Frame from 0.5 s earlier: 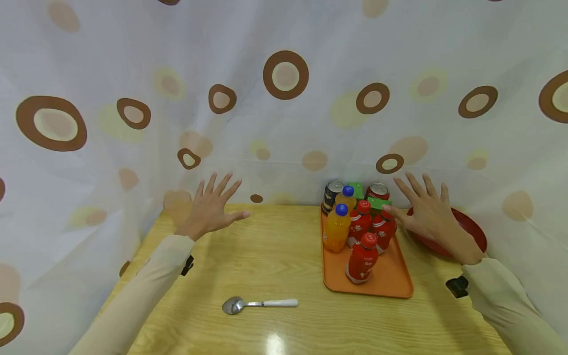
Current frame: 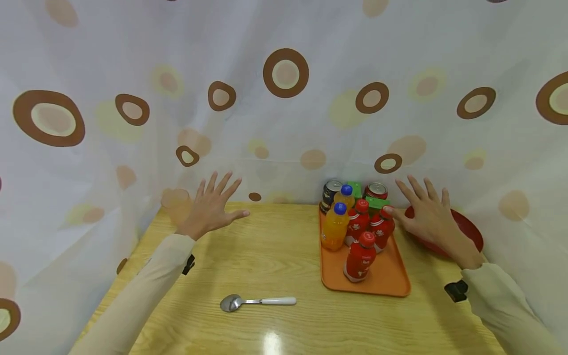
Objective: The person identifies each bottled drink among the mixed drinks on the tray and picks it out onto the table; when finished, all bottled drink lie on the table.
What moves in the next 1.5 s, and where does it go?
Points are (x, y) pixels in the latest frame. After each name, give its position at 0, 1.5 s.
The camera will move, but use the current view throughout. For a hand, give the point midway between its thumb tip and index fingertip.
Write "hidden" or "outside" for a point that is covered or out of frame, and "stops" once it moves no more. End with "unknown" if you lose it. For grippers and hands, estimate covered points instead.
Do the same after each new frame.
right hand: (393, 194) (405, 248)

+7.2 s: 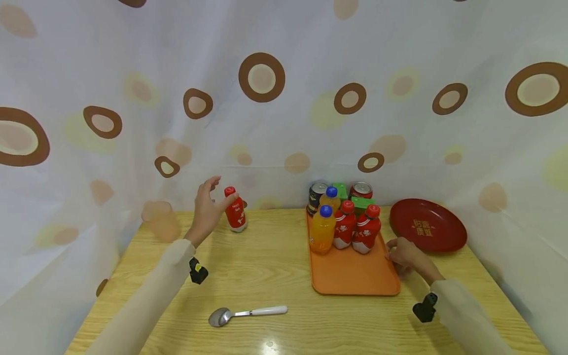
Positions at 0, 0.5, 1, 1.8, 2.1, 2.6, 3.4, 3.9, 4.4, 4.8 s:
orange juice bottle with blue cap: (322, 231) (322, 231) (322, 231) (322, 231) (322, 231) (322, 230) (321, 235) (309, 234) (288, 215) (273, 212)
left hand: (237, 184) (233, 181) (255, 185) (305, 202) (320, 211) (330, 217) (328, 221) (312, 217) (295, 204) (281, 200)

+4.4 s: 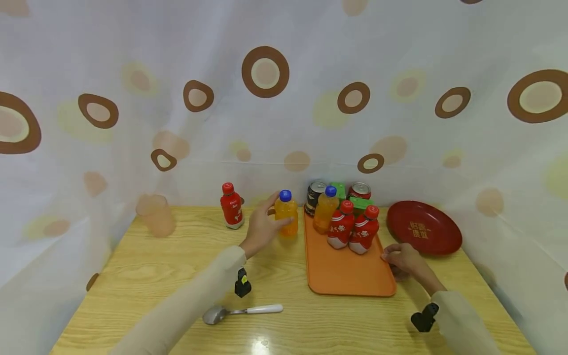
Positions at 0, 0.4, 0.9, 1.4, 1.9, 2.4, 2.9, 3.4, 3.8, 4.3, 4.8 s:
orange juice bottle with blue cap: (287, 214) (272, 210) stops
left hand: (293, 202) (280, 198) (275, 193) (275, 193) (272, 194) (274, 193) (280, 188) (290, 190) (304, 198) (328, 216) (349, 212)

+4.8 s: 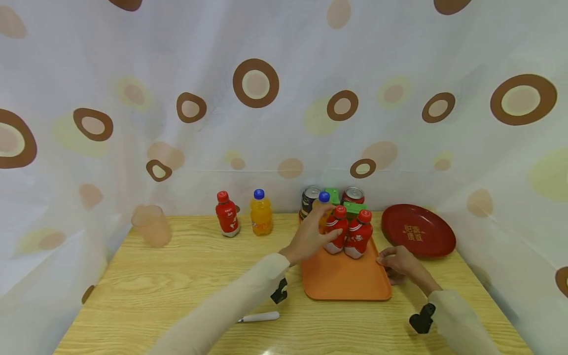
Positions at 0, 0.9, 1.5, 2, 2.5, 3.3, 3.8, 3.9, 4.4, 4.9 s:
red and white bottle with red cap: (335, 231) (337, 243) (339, 252) (328, 261) (302, 245) (235, 237) (221, 233) stops
left hand: (343, 216) (350, 233) (347, 239) (334, 245) (300, 224) (245, 224) (231, 220) stops

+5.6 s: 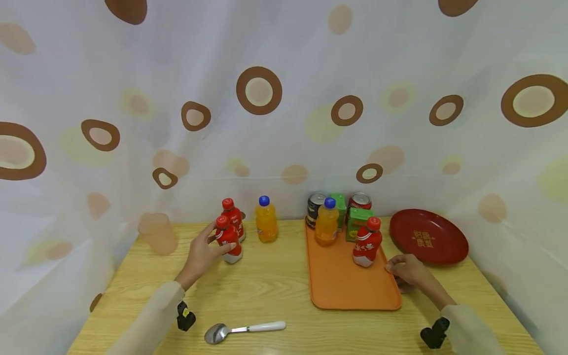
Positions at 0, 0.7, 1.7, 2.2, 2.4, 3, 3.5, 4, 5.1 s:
red and white bottle with red cap: (367, 243) (367, 243) (367, 243) (367, 243) (367, 243) (370, 241) (365, 247) (361, 255) (309, 260)
left hand: (237, 228) (233, 216) (302, 231) (337, 232) (350, 232) (380, 230) (375, 237) (372, 244) (320, 250)

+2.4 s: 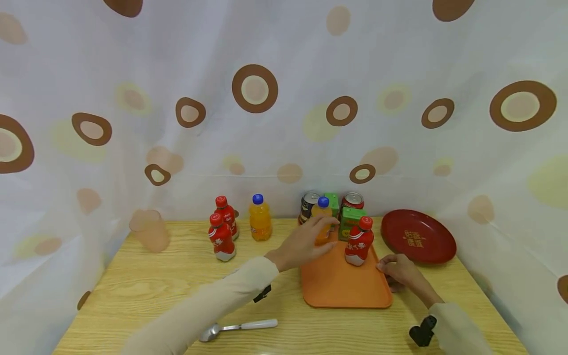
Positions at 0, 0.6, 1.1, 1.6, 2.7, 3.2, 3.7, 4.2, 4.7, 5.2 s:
red and white bottle with red cap: (359, 242) (362, 240) (357, 246) (353, 254) (302, 258) (261, 238) stops
left hand: (342, 231) (372, 229) (367, 236) (364, 243) (313, 248) (271, 227) (268, 227) stops

